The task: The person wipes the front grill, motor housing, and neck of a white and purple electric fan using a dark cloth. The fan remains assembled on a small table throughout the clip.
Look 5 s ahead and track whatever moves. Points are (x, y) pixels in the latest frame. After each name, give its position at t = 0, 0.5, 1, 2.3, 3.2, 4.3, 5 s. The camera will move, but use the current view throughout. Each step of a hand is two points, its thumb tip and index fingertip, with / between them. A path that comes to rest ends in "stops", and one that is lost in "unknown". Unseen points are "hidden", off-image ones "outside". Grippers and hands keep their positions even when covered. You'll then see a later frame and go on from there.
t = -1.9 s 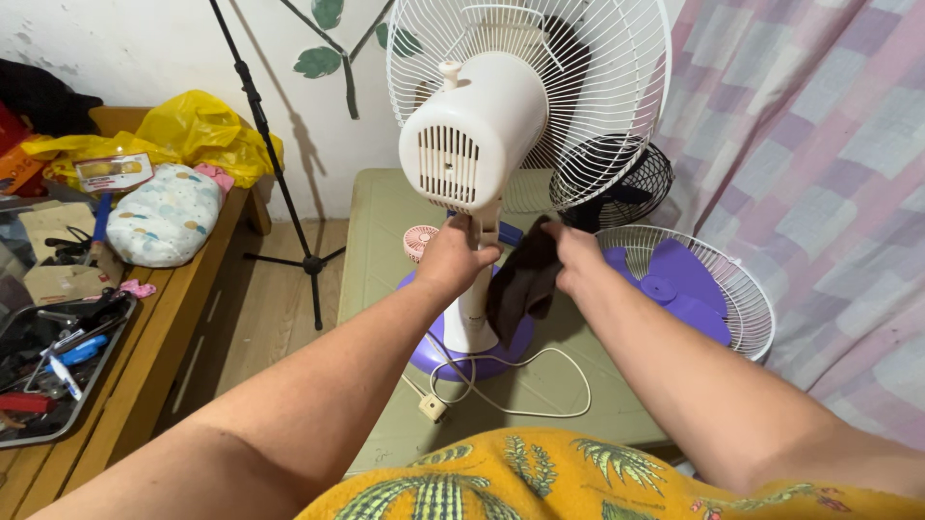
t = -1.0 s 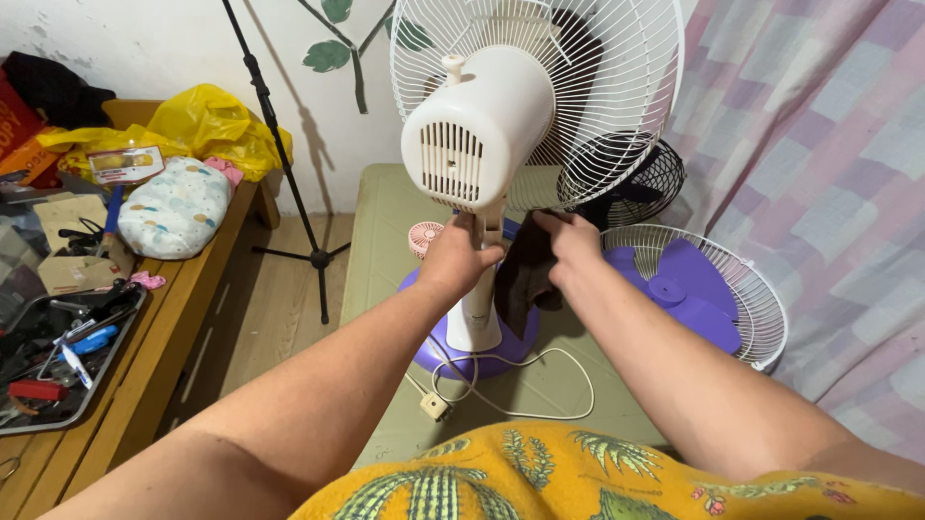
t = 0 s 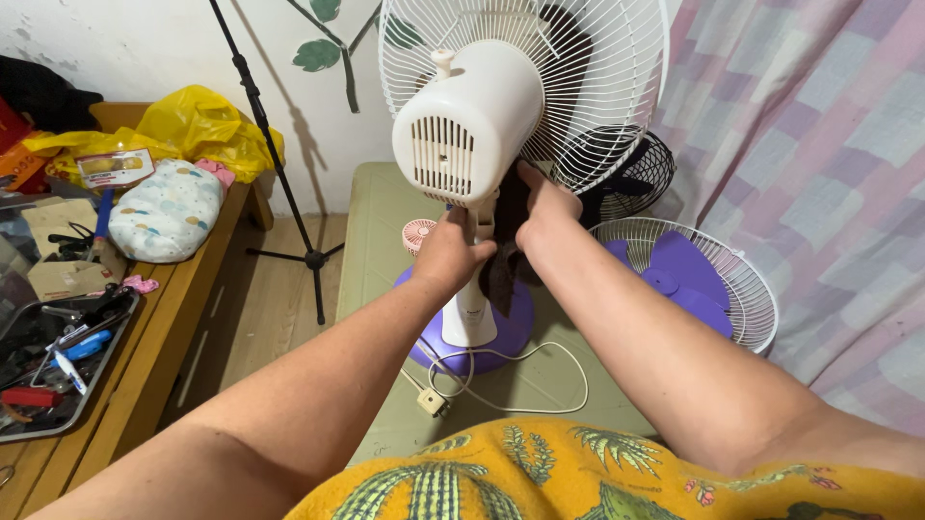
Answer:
dark brown cloth: (507, 231) (523, 265) (516, 260) (558, 260) (555, 263) (611, 219) (609, 220)
right hand: (524, 165)/(527, 176) (547, 204)/(548, 207) (539, 193)/(541, 191) (575, 194)/(585, 194) (574, 196)/(582, 193) (633, 138)/(641, 127) (630, 136)/(640, 127)

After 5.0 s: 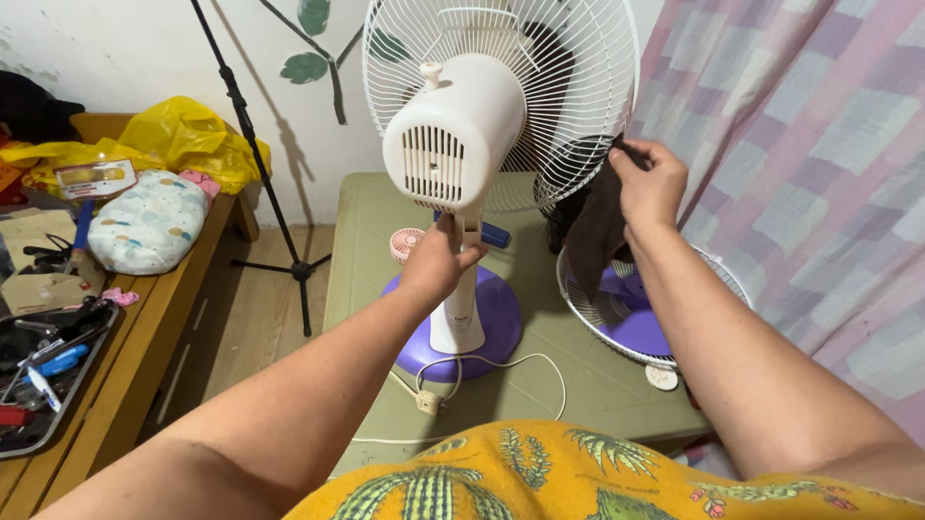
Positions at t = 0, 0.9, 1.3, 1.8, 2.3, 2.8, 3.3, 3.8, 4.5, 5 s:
dark brown cloth: (594, 228) (610, 164) (595, 157) (556, 200) (515, 262) (499, 274) (521, 239) (540, 218) (549, 232) (543, 225)
right hand: (613, 147)/(623, 138) (635, 80)/(642, 60) (607, 79)/(620, 51) (563, 124)/(567, 102) (519, 194)/(519, 185) (496, 204)/(509, 205) (532, 167)/(540, 160) (540, 142)/(546, 129) (539, 148)/(547, 140) (538, 141)/(546, 132)

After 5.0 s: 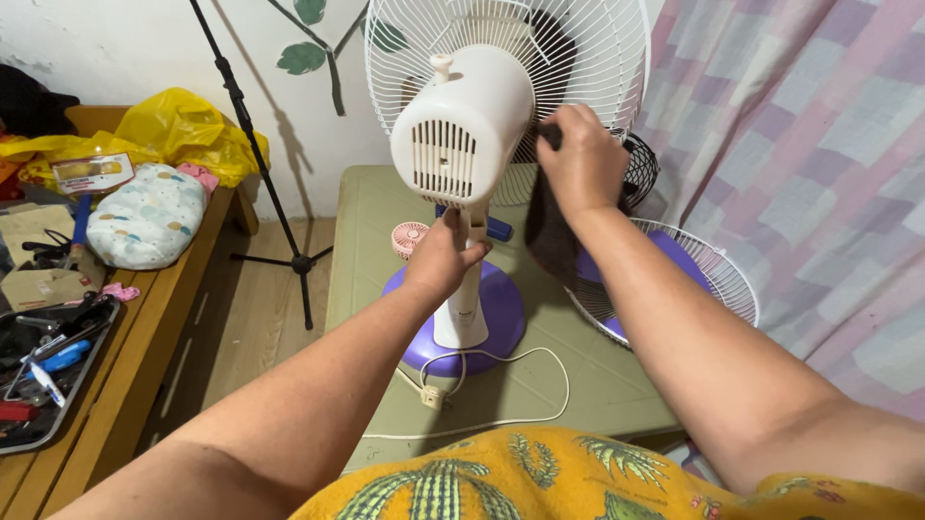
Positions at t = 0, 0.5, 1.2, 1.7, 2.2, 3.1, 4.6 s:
dark brown cloth: (548, 220) (603, 235) (568, 209) (620, 217) (612, 207) (585, 173) (576, 155)
left hand: (487, 249)/(463, 221) (487, 248)/(466, 219) (490, 248)/(467, 217) (491, 249)/(468, 219) (491, 248)/(470, 219) (493, 247)/(470, 219) (517, 173)/(438, 79)
right hand: (543, 135)/(551, 126) (593, 152)/(605, 138) (568, 128)/(574, 112) (617, 122)/(623, 108) (620, 107)/(631, 94) (581, 81)/(583, 65) (584, 58)/(591, 40)

